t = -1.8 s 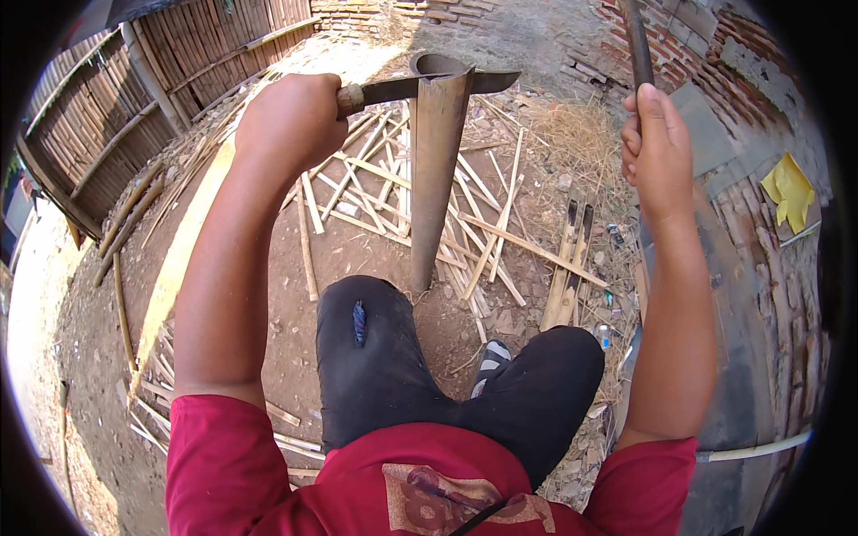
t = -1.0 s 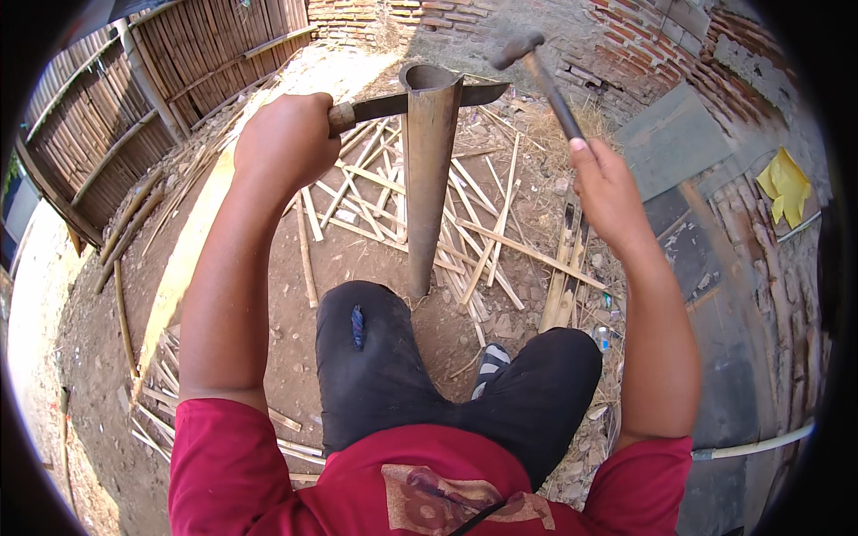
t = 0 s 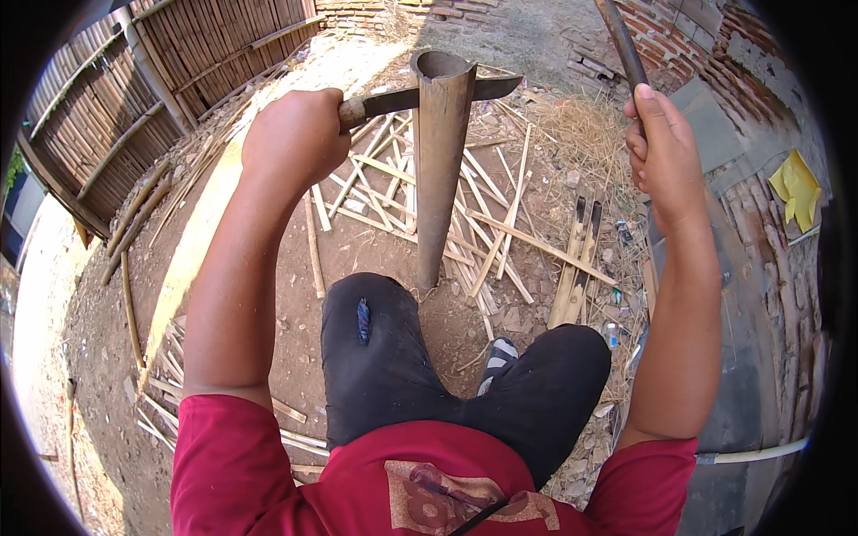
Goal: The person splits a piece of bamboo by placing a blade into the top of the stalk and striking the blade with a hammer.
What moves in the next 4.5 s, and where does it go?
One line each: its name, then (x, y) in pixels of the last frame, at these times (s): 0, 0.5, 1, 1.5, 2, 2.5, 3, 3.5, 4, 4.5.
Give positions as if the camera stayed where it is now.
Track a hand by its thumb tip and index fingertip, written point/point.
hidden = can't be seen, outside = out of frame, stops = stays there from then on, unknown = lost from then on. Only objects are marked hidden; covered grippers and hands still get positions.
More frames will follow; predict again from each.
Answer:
ball-peen hammer with dark handle: (617, 31) (558, 86) (551, 86) (587, 61) (614, 47) (553, 113) (581, 71) (617, 57) (583, 102) (533, 135)
machete with wooden handle: (390, 102) (391, 108) (390, 111) (393, 122) (398, 122) (404, 126) (396, 127) (394, 132) (395, 135) (396, 150)
left hand: (332, 125)/(325, 122) (332, 133)/(326, 126) (330, 132)/(322, 126) (340, 154)/(333, 148) (350, 147)/(338, 145) (346, 147)/(341, 143) (337, 145)/(334, 141) (336, 147)/(330, 143) (335, 151)/(331, 148) (346, 170)/(344, 162)
right hand: (639, 92)/(624, 120) (610, 131)/(602, 161) (592, 137)/(594, 165) (618, 125)/(609, 159) (619, 119)/(610, 146) (584, 154)/(592, 175) (612, 129)/(604, 158) (624, 121)/(607, 150) (580, 169)/(578, 190) (563, 179)/(562, 203)

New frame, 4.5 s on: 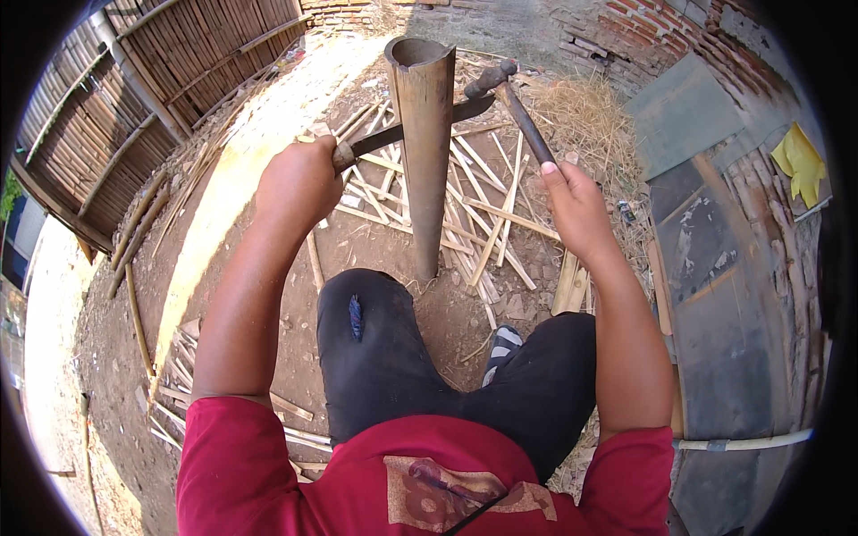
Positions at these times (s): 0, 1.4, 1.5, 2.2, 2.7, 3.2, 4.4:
ball-peen hammer with dark handle: (519, 114) (581, 69) (529, 120) (531, 116) (549, 105) (589, 69) (610, 60)
machete with wooden handle: (377, 139) (387, 135) (388, 137) (397, 149) (398, 152) (392, 149) (387, 152)
thick hollow bamboo stalk: (426, 157) (433, 154) (435, 153) (440, 154) (444, 154) (436, 153) (433, 154)
left hand: (327, 163)/(325, 156) (346, 165)/(336, 160) (345, 165)/(336, 160) (358, 178)/(350, 171) (356, 178)/(347, 170) (350, 180)/(342, 171) (345, 177)/(336, 172)
right hand: (552, 159)/(554, 184) (584, 145)/(577, 173) (551, 167)/(555, 191) (559, 167)/(571, 189) (575, 153)/(574, 177) (603, 146)/(592, 170) (612, 138)/(597, 162)

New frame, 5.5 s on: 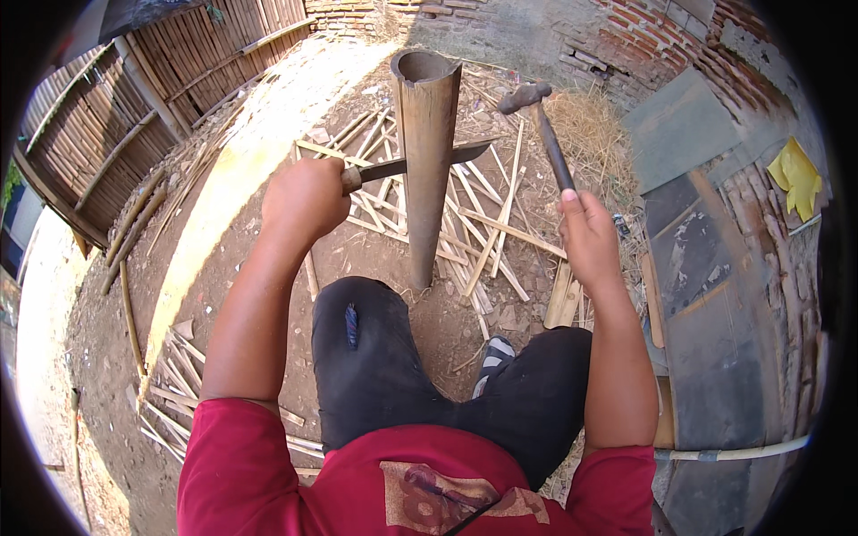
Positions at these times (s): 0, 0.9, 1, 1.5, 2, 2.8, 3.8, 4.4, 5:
ball-peen hammer with dark handle: (547, 134) (549, 119) (551, 130) (525, 155) (572, 100) (551, 137) (586, 106) (531, 161) (592, 112)
machete with wooden handle: (382, 170) (371, 177) (373, 177) (395, 182) (396, 181) (392, 181) (383, 185) stops
left hand: (338, 191)/(333, 188) (324, 201)/(321, 195) (327, 201)/(325, 194) (358, 206)/(353, 199) (356, 207)/(352, 202) (351, 204)/(347, 200) (341, 208)/(338, 202) stops
right hand: (566, 190)/(561, 211) (563, 183)/(554, 206) (544, 197)/(541, 217) (566, 201)/(571, 222) (591, 168)/(587, 195) (566, 201)/(562, 223) (584, 177)/(569, 196) (551, 215)/(549, 233) (583, 187)/(570, 206)

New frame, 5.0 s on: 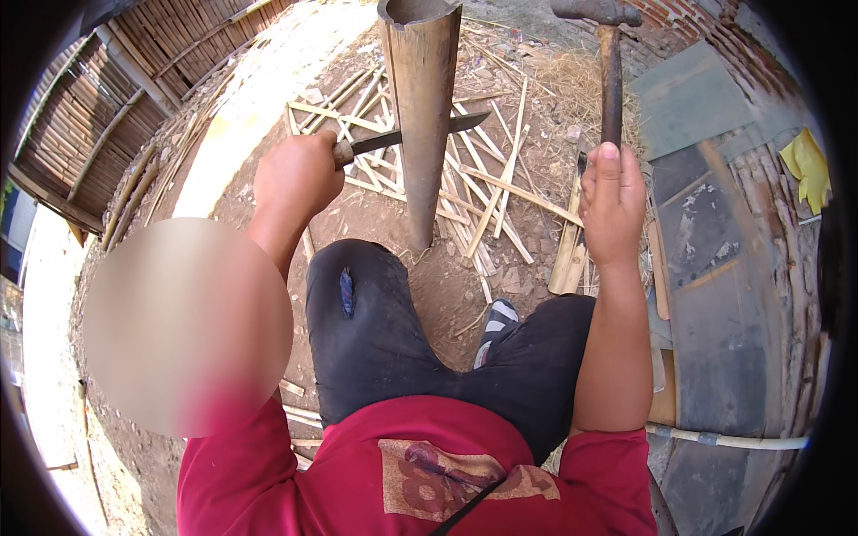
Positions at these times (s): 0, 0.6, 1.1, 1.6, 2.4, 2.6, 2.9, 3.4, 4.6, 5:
ball-peen hammer with dark handle: (611, 67) (519, 127) (564, 86) (577, 75) (560, 101) (499, 151) (531, 124) (469, 150) (429, 158) (439, 155)
machete with wooden handle: (375, 142) (369, 149) (374, 142) (377, 143) (371, 146) (369, 148) (376, 147) (393, 144) stops
left hand: (329, 165)/(327, 160) (324, 164)/(317, 162) (324, 169)/(322, 163) (328, 163)/(323, 161) (325, 163)/(317, 163) (323, 163)/(315, 163) (328, 164)/(322, 161) (349, 177)/(341, 159) (341, 170)/(331, 164) (337, 169)/(329, 163)
right hand: (601, 146)/(584, 166) (540, 177)/(539, 200) (566, 158)/(556, 180) (571, 148)/(559, 162) (558, 167)/(547, 180) (513, 195)/(516, 208) (531, 184)/(527, 199) (493, 225)/(491, 231) (452, 212)/(464, 221) (463, 211)/(471, 214)

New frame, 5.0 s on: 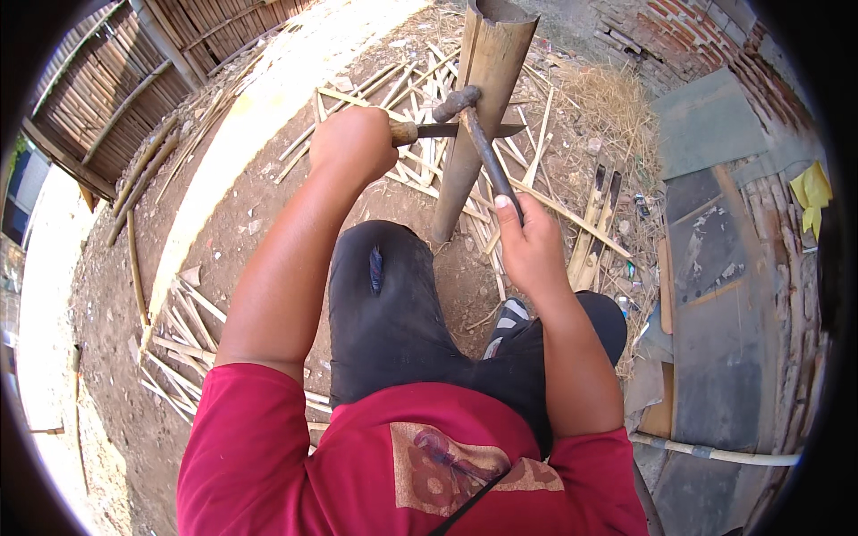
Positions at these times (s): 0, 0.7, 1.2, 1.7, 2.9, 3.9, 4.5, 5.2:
ball-peen hammer with dark handle: (483, 145) (471, 150) (491, 146) (578, 117) (595, 99) (536, 152) (610, 110) (587, 112)
machete with wooden handle: (436, 130) (432, 134) (422, 134) (421, 133) (419, 136) stops
thick hollow bamboo stalk: (475, 126) (474, 124) (465, 124) stops
left hand: (379, 148)/(370, 142) (378, 151)/(369, 145) (373, 157)/(364, 150) (371, 156)/(361, 148) (368, 159)/(359, 150) stops
right hand: (502, 197)/(506, 203) (490, 202)/(498, 206) (516, 214)/(514, 215) (580, 172)/(575, 190) (586, 162)/(577, 179) (548, 189)/(550, 198) (575, 172)/(569, 183) (578, 168)/(570, 177)

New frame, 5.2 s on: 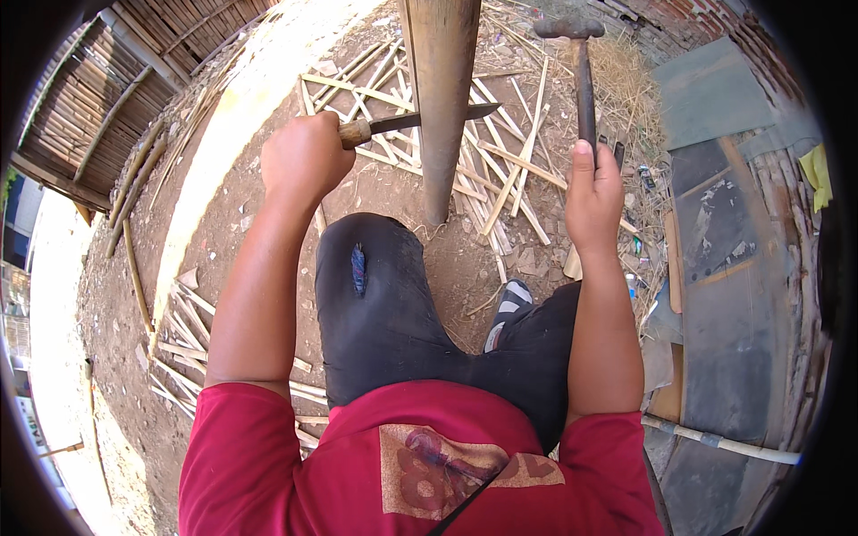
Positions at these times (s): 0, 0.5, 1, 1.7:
ball-peen hammer with dark handle: (585, 80) (591, 89) (525, 128) (598, 73)
right hand: (577, 145)/(569, 154) (565, 154)/(561, 165) (545, 166)/(546, 178) (562, 148)/(558, 160)

